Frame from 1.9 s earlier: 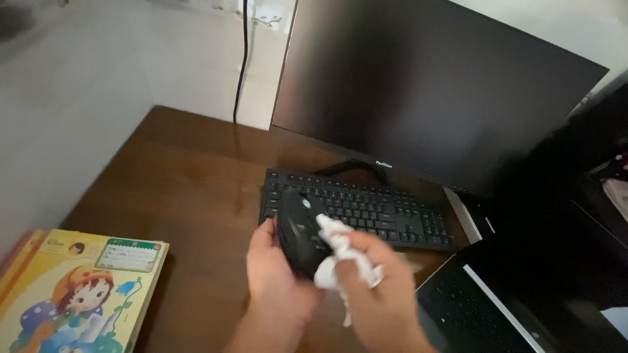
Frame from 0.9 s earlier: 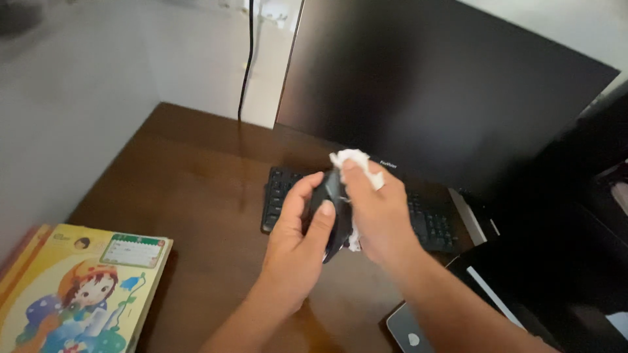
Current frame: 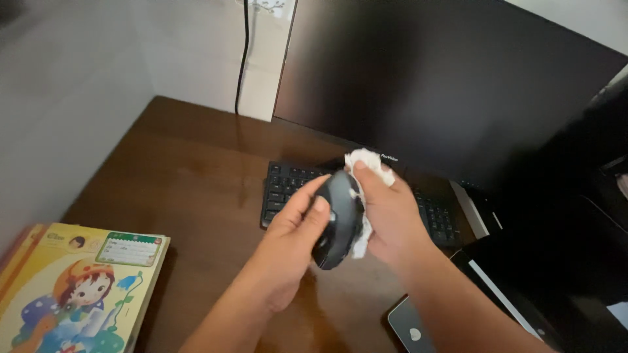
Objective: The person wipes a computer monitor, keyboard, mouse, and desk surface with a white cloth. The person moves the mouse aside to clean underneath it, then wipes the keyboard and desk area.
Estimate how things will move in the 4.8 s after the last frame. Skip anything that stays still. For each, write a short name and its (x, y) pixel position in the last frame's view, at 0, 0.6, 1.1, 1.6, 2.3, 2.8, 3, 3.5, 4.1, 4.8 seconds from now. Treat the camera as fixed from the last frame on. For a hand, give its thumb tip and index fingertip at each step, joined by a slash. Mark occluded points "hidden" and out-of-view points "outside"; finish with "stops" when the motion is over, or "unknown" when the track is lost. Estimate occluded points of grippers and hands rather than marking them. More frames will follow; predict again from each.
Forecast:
black computer mouse: (337, 220) (312, 203) (327, 248) (175, 160) (138, 169) (137, 168) (127, 182) stops
crumpled white cloth: (366, 176) (365, 216) (355, 219) (355, 251) (356, 258) (354, 259) (351, 260) (336, 261) (433, 253) (393, 212)
left hand: (323, 201)/(332, 176) (277, 193)/(310, 188) (316, 213)/(329, 206) (204, 164)/(158, 149) (162, 178)/(119, 164) (170, 172)/(116, 157) (231, 169)/(203, 155) (326, 230)/(365, 254) (306, 255)/(300, 231) (303, 243)/(280, 215)
right hand: (357, 164)/(353, 171) (352, 207)/(349, 211) (343, 208)/(341, 213) (349, 217)/(351, 224) (349, 224)/(351, 230) (348, 225)/(348, 236) (345, 224)/(347, 237) (326, 272)/(325, 242) (433, 260)/(447, 250) (398, 220)/(398, 211)

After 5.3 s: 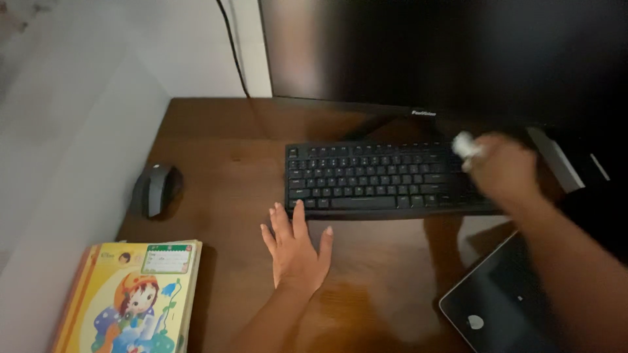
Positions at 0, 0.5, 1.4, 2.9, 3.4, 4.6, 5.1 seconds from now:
crumpled white cloth: (466, 148) (457, 141) (314, 200) (465, 205) (355, 244) (400, 251) (272, 249)
left hand: (328, 230)/(298, 204) (332, 231)/(303, 203) (321, 225)/(298, 203) (323, 228)/(300, 205) (323, 230)/(302, 208) (420, 287)/(430, 259) (293, 264)/(297, 243)
right hand: (471, 165)/(477, 147) (468, 156)/(471, 148) (321, 209)/(307, 195) (488, 222)/(478, 202) (375, 266)/(368, 258) (453, 253)/(448, 241) (457, 264)/(447, 257)

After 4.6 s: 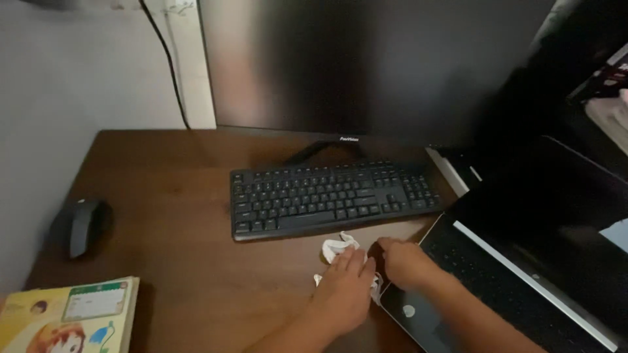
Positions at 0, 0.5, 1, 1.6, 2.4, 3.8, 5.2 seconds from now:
crumpled white cloth: (342, 256) (220, 273) (319, 261) (171, 277) (280, 260) (227, 270) (363, 254)
left hand: (362, 285)/(368, 259) (243, 285)/(246, 263) (331, 283)/(337, 267) (191, 293)/(186, 267) (294, 282)/(300, 263) (253, 286)/(243, 258) (309, 282)/(301, 265)
right hand: (386, 253)/(381, 243) (389, 261)/(382, 257) (386, 265)/(379, 256) (376, 265)/(377, 246) (388, 273)/(379, 247) (376, 272)/(375, 250) (374, 265)/(370, 260)

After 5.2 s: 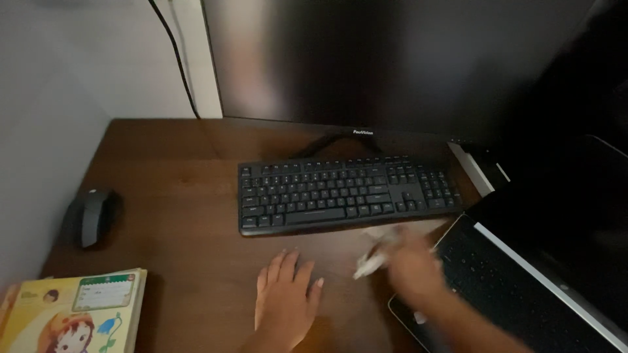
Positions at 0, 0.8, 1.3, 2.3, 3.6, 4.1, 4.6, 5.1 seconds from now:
crumpled white cloth: (378, 255) (377, 239) (380, 252) (385, 249) (385, 271) (375, 247) (241, 241) (357, 235)
thin torn strip of white cloth: hidden hidden hidden hidden hidden hidden (355, 244) (378, 249)
left hand: (320, 282)/(312, 264) (320, 279)/(313, 262) (320, 278)/(313, 264) (323, 274)/(300, 241) (377, 296)/(379, 252) (363, 252)/(365, 245) (235, 259)/(229, 249) (339, 255)/(348, 241)
right hand: (388, 268)/(385, 262) (392, 251)/(389, 243) (386, 258)/(386, 264) (401, 267)/(391, 256) (383, 246)/(379, 238) (402, 245)/(387, 233) (396, 255)/(386, 243) (400, 255)/(387, 252)

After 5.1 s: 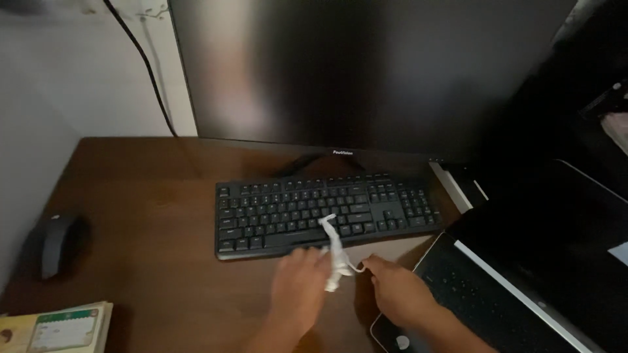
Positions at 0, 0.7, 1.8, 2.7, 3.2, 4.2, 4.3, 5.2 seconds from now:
crumpled white cloth: (335, 257) (236, 282) outside outside outside outside outside outside
thin torn strip of white cloth: (357, 269) (334, 266) (327, 270) stops
left hand: (316, 279)/(326, 263) (241, 298)/(235, 292) outside outside outside outside outside outside
right hand: (378, 277)/(365, 273) (363, 299)/(349, 260) outside outside outside outside outside outside

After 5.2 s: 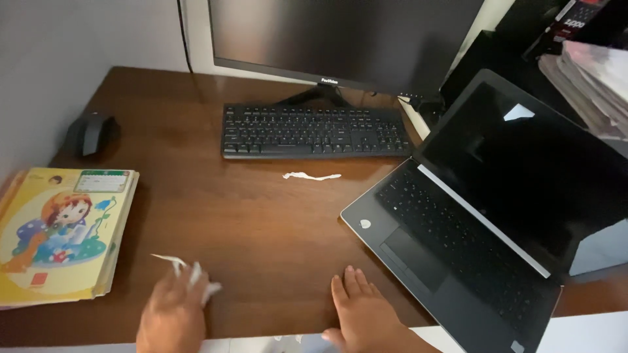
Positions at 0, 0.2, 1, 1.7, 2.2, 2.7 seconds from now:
crumpled white cloth: (192, 277) (200, 207) (279, 241) (188, 262) (322, 302) (513, 315)
left hand: (208, 290)/(204, 270) (204, 220)/(205, 211) (273, 265)/(291, 244) (198, 273)/(199, 259) (314, 312)/(304, 271) (438, 314)/(412, 282)
right hand: (326, 336)/(336, 279) (328, 341)/(335, 277) (338, 324)/(339, 279) (335, 342)/(338, 280) (346, 351)/(344, 269) (512, 313)/(506, 300)

